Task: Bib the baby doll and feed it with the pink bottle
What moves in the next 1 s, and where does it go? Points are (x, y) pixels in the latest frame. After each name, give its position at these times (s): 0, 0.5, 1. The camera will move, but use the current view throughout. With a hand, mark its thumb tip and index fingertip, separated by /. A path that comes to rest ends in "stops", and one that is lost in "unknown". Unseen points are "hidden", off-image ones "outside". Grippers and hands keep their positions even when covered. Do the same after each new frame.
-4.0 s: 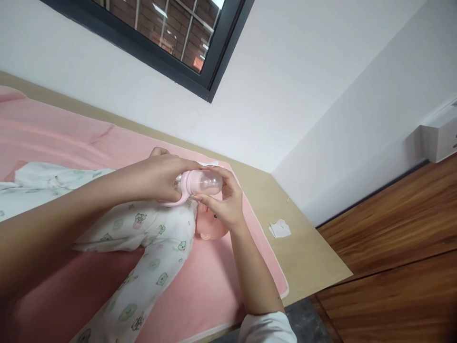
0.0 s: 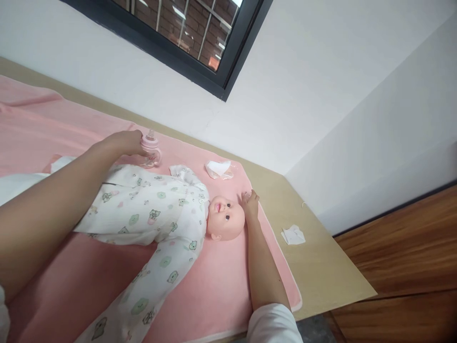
left hand: (152, 158)/(141, 145) (152, 156)/(140, 136) (155, 140)/(141, 120)

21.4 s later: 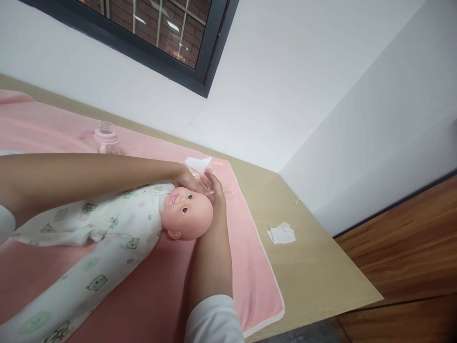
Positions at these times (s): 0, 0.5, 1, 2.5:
baby doll in patterned onesie: (101, 212) (108, 206) (115, 204) (81, 201)
white bib with pink trim: (199, 166) (199, 166) (199, 166) (186, 168)
right hand: (210, 172)/(207, 171) (207, 171)/(205, 169) (203, 171)/(201, 169) (171, 145)/(166, 139)

